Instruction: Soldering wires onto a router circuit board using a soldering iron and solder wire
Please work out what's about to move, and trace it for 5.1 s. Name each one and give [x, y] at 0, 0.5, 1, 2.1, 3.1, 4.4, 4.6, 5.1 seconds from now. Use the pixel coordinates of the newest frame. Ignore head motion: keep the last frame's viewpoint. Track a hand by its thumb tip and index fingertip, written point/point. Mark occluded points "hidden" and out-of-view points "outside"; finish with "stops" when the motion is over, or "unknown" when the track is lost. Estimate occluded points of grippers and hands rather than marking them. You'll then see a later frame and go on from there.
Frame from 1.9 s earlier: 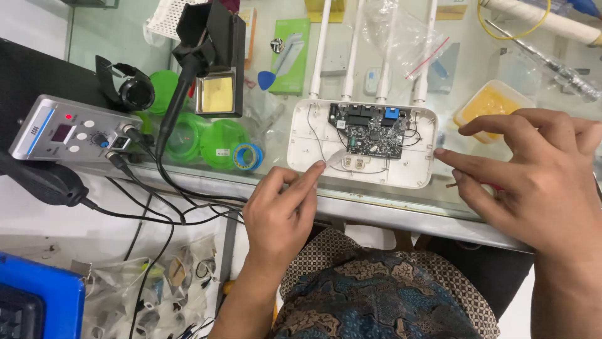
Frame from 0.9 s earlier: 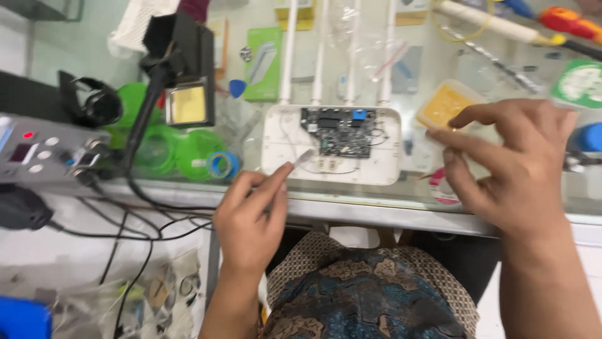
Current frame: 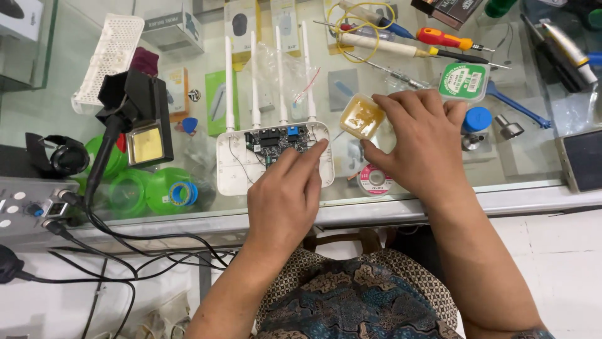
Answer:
thin metal spatula: [331, 140] [269, 187] [211, 229] [208, 170] stops
small solder spool with pink label: [375, 179] [375, 179] [375, 179] [337, 226] [343, 224] [399, 176] [403, 172] [391, 175]
left hand: [312, 168]/[324, 140] [292, 174]/[312, 156] [193, 247]/[196, 243] [294, 242]/[289, 210] [300, 243]/[297, 237] [56, 200]/outside [83, 191]/[53, 166] [114, 162]/[102, 128]
right hand: [366, 141]/[377, 98] [365, 141]/[378, 96] [381, 206]/[383, 161] [319, 243]/[330, 217] [324, 228]/[321, 220] [385, 178]/[381, 170] [388, 177]/[385, 167] [380, 180]/[374, 167]

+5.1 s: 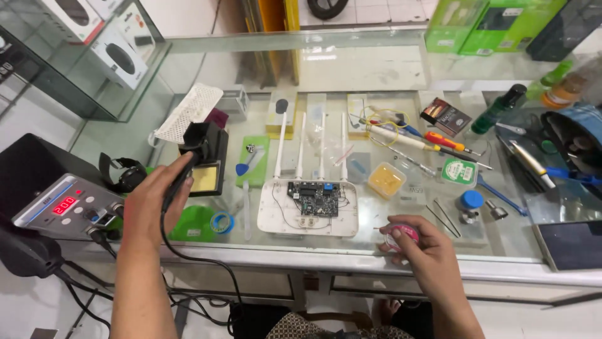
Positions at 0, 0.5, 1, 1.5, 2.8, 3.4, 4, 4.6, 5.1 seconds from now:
small solder spool with pink label: [401, 235] [388, 225] [360, 189] [367, 188] [334, 203] stops
black soldering iron: [181, 177] [117, 253] [247, 233] [246, 205] [242, 237] [246, 230] [250, 227] stops
left hand: [188, 181]/[190, 154] [119, 265]/[115, 241] [261, 232]/[261, 222] [250, 201]/[256, 197] [237, 225]/[249, 233] [243, 219]/[254, 227] [249, 216]/[260, 225] stops
right hand: [396, 232]/[391, 222] [382, 227]/[387, 216] [358, 187]/[359, 186] [368, 183]/[363, 175] [334, 200]/[334, 192] [328, 197]/[328, 191] stops

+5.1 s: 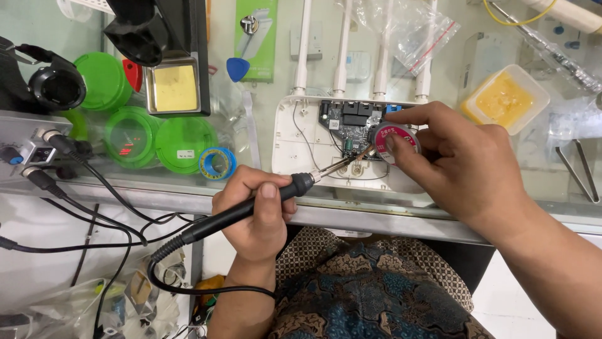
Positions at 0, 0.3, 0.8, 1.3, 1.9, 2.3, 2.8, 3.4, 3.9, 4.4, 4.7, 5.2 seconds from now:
left hand: [268, 184]/[285, 186] [268, 185]/[285, 185] [268, 186]/[283, 185] [266, 184]/[282, 184] [265, 181]/[282, 183] [264, 180]/[282, 183] [266, 176]/[283, 179] [262, 175]/[280, 180] [253, 176]/[272, 182] [263, 171]/[279, 177] stops

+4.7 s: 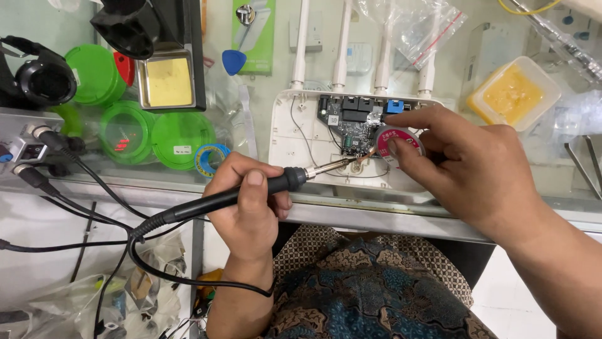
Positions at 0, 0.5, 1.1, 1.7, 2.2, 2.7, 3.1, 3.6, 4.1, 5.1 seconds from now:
small solder spool with pink label: [398, 145] [396, 145] [395, 145] [396, 145] [389, 143] [375, 136] [363, 132] [364, 127] stops
black soldering iron: [262, 187] [263, 187] [263, 186] [259, 187] [247, 165] [245, 188] [248, 181] [250, 172] stops
left hand: [256, 171]/[275, 177] [259, 171]/[277, 178] [257, 170]/[275, 175] [253, 170]/[272, 177] [246, 143]/[265, 158] [242, 171]/[263, 179] [246, 163]/[260, 174] [252, 155]/[265, 166] [255, 150]/[269, 161] [251, 150]/[268, 159]
right hand: [397, 145]/[393, 127] [398, 144]/[393, 124] [397, 146]/[394, 124] [399, 146]/[394, 124] [390, 143]/[384, 119] [377, 133]/[370, 120] [360, 129]/[356, 116] [364, 124]/[361, 110] stops

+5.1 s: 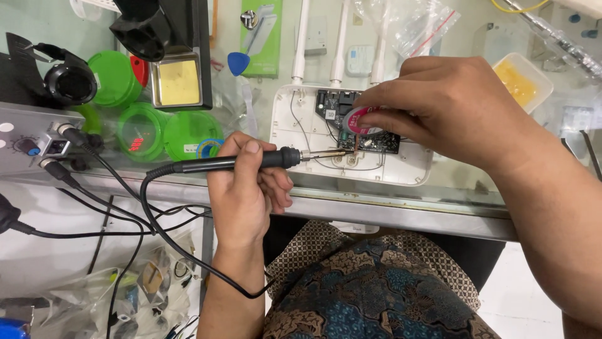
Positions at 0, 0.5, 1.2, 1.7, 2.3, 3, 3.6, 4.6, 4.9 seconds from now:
small solder spool with pink label: [363, 121] [373, 113] [370, 117] stops
black soldering iron: [254, 161] [244, 179] [259, 177] [260, 174] [265, 191] [301, 223] [313, 230] [284, 225] [289, 224]
left hand: [253, 143]/[269, 153] [236, 164]/[252, 171] [254, 160]/[269, 169] [255, 157]/[269, 166] [267, 176]/[278, 177] [306, 232]/[316, 218] [319, 243]/[330, 230] [285, 222]/[288, 214] [291, 226]/[297, 213]

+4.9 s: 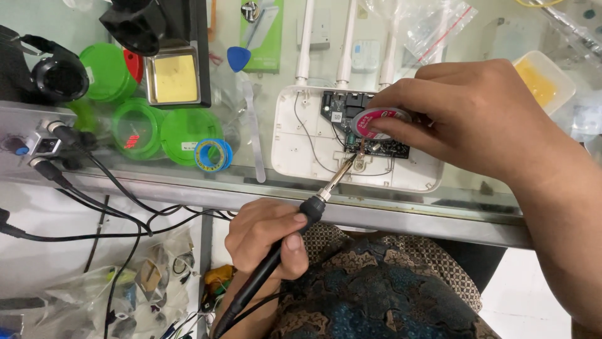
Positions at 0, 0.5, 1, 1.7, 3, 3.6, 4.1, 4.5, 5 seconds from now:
small solder spool with pink label: [378, 123] [377, 123] [377, 123] [378, 124] [389, 116] [380, 121] stops
black soldering iron: [293, 232] [294, 233] [296, 232] [305, 237] [278, 224] [288, 227] [292, 229] [289, 229] [296, 229]
left hand: [294, 235]/[300, 219] [295, 239]/[301, 222] [297, 237]/[304, 221] [308, 248]/[319, 231] [283, 216]/[282, 205] [296, 221]/[293, 212] [302, 220]/[300, 212] [301, 222]/[297, 211] [308, 223]/[305, 212]
right hand: [374, 121]/[379, 110] [372, 119]/[381, 109] [373, 119]/[382, 108] [374, 121]/[378, 110] [385, 118]/[390, 105] [376, 119]/[380, 106] stops

